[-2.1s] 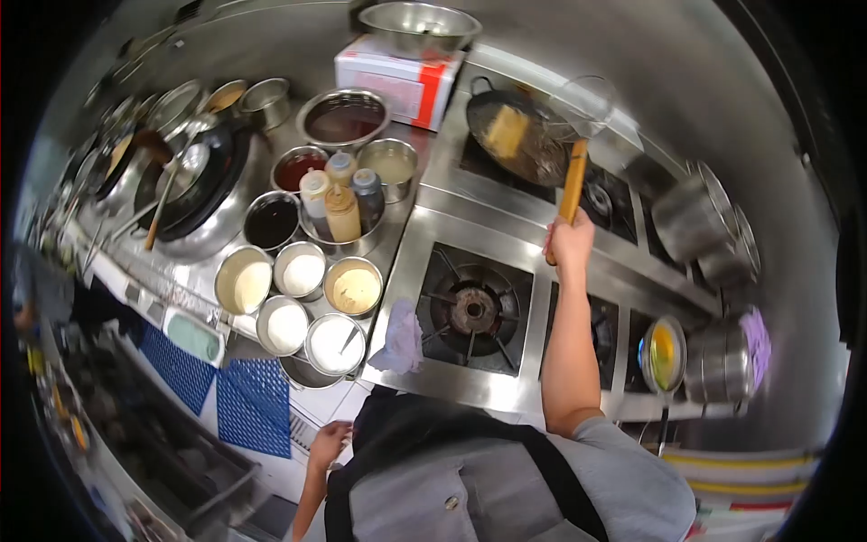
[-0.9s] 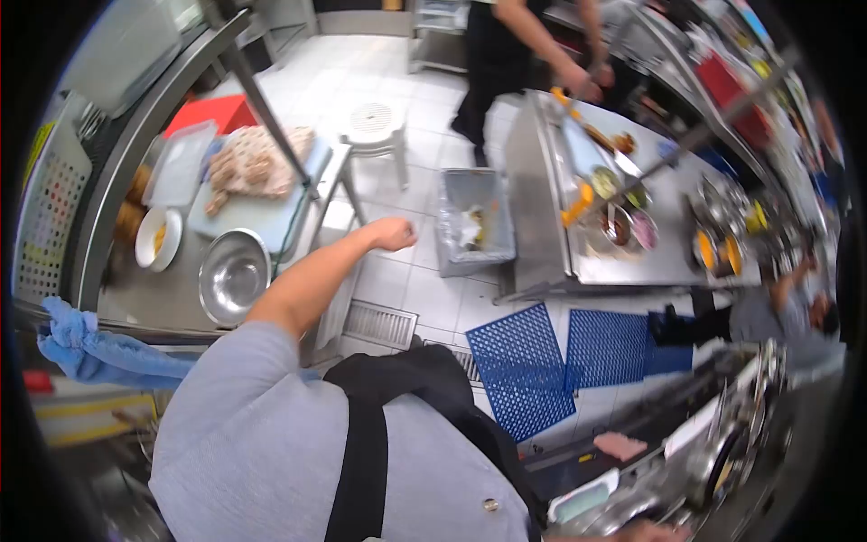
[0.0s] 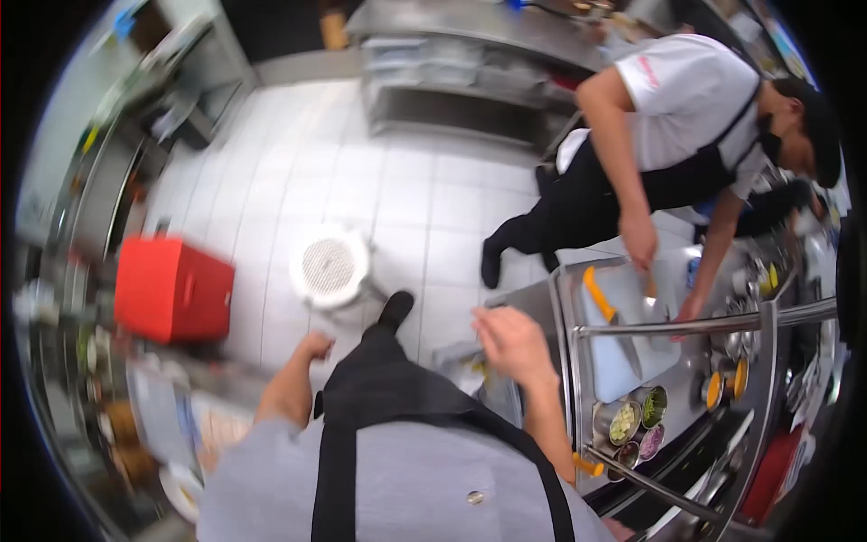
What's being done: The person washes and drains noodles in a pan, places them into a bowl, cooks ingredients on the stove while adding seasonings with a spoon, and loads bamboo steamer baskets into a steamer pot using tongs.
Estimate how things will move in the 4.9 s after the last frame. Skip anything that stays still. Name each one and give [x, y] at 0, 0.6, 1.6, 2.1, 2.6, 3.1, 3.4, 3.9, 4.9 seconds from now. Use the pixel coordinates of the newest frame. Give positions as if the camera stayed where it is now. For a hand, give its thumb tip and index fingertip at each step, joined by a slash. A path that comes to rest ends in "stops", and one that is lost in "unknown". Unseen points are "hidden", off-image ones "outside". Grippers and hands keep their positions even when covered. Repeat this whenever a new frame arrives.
left hand: [325, 354]/[329, 346] [561, 86]/[565, 83] [660, 58]/[667, 40] [650, 36]/[653, 25] [677, 20]/[687, 34] [680, 78]/[674, 92] [674, 90]/[673, 92] [715, 105]/[713, 104] [749, 68]/[747, 58]
right hand: [479, 328]/[478, 315] [545, 138]/[548, 142] [709, 68]/[718, 78] [697, 66]/[706, 70] [706, 116]/[715, 123] [609, 197]/[610, 219] [604, 212]/[608, 235] [649, 233]/[647, 251] [736, 102]/[736, 103]

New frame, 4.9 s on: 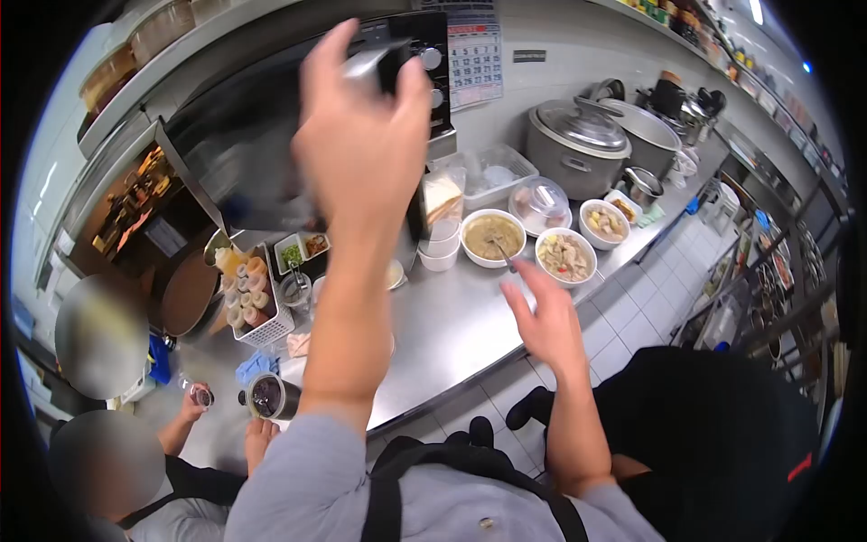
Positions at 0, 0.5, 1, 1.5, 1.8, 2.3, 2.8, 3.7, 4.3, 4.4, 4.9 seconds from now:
black microwave door: [251, 142] [182, 288] [240, 164] [289, 120] [289, 120] [289, 120] hidden hidden hidden hidden hidden
yellow noodle block: hidden [283, 127] [423, 220] [423, 311] [424, 354] [198, 391] outside hidden hidden hidden hidden
left hand: [414, 69]/[348, 33] [73, 357]/[85, 278] [307, 117]/[269, 84] [409, 42]/[360, 28] [437, 390]/[424, 340] unknown
right hand: [507, 289]/[518, 265] [295, 128]/[298, 120] [415, 231]/[426, 237] [448, 316]/[438, 329] [423, 349]/[417, 356] [124, 380]/[109, 337] unknown

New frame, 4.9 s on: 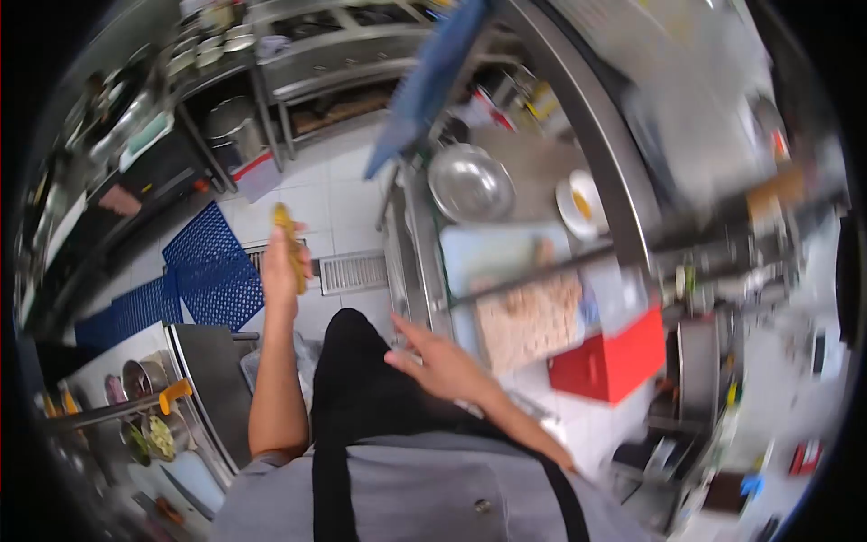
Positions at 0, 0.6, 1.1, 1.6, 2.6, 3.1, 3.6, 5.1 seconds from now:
yellow noodle block: [289, 248] [327, 101] outside outside hidden hidden hidden hidden
long blue towel: [427, 81] [427, 81] [427, 81] [427, 81] [427, 81] [448, 56] [464, 46] [464, 46]
left hand: [277, 227]/[304, 233] [326, 99]/[325, 103] [259, 58]/[254, 64] [264, 107]/[263, 117] [452, 30]/[463, 41] [436, 40]/[434, 49] [559, 121]/[549, 130] [610, 191]/[604, 204]
right hand: [391, 359]/[399, 317] [344, 90]/[334, 103] outside outside [450, 22]/[452, 35] [429, 61]/[424, 64] [412, 87]/[394, 86] [588, 200]/[592, 214]

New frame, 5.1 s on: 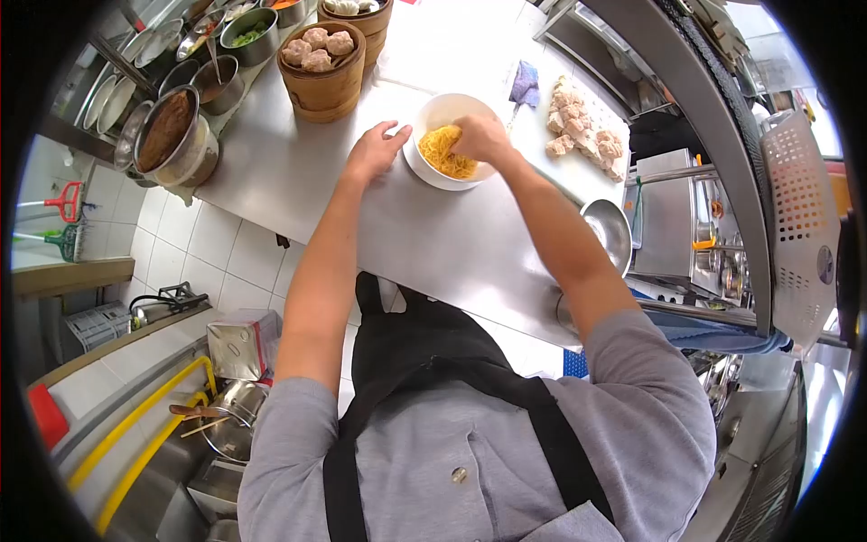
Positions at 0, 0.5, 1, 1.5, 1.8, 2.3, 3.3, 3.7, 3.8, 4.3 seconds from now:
long blue towel: [718, 335] [718, 335] [718, 335] [708, 354] [699, 350] [707, 348] stops
metal tongs: hidden hidden hidden hidden hidden hidden [227, 488] outside outside outside
left hand: [411, 129]/[394, 127] [404, 127]/[389, 119] [562, 154]/[559, 145] [679, 371]/[655, 369] [682, 375]/[671, 372] [634, 412]/[648, 377] [228, 492]/[230, 492] outside outside outside
right hand: [458, 150]/[459, 133] [460, 138]/[461, 130] [645, 308]/[650, 301] [672, 381]/[678, 373] [663, 387]/[670, 378] [729, 442]/[733, 437] [244, 476]/[219, 483] outside outside outside

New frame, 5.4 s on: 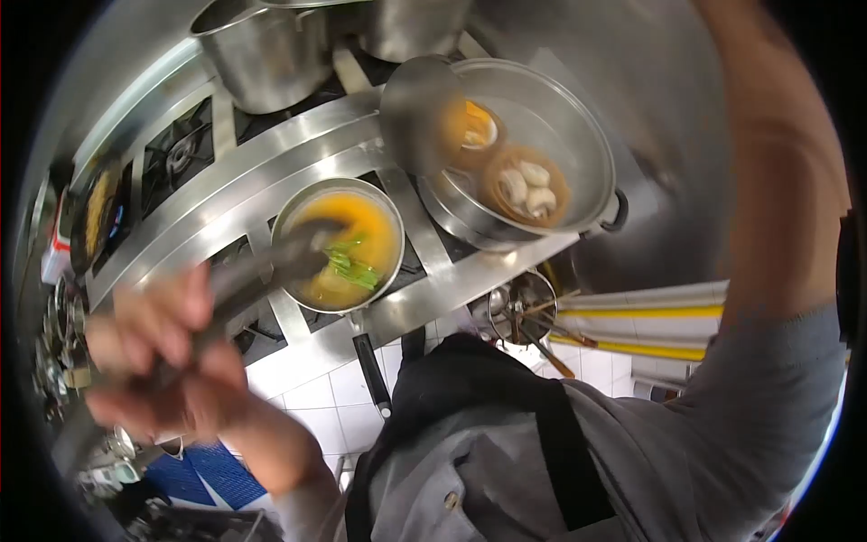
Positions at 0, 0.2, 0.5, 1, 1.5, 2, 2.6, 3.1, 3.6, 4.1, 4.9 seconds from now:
metal tongs: [491, 122] [503, 84] [540, 125] [616, 236] outside outside outside outside outside outside [682, 530]

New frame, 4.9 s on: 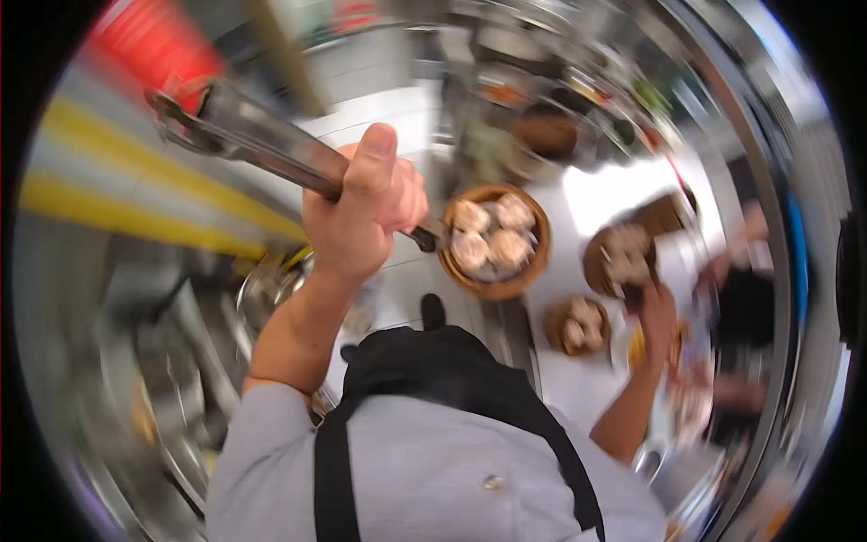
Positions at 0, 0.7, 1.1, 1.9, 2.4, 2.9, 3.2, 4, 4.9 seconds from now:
metal tongs: [298, 160] [71, 416] [80, 405] [236, 275] [109, 321] [70, 433] [75, 412] [251, 291] [453, 275]
bamboo basket of pink meatballs: [578, 327] [578, 327] [578, 327] [578, 327] [578, 327] [578, 327] [578, 327] [578, 327] [513, 278]
bamboo basket of siu mai: [622, 260] [121, 344] [182, 329] [421, 275] [175, 339] [95, 386] [115, 381] hidden hidden
bamboo basket of siu mai: [494, 240] [99, 383] hidden hidden hidden hidden hidden hidden hidden
left hand: [353, 132]/[369, 212] [60, 400]/[68, 404] unknown
right hand: [647, 280]/[637, 282] [261, 220]/[273, 214] unknown

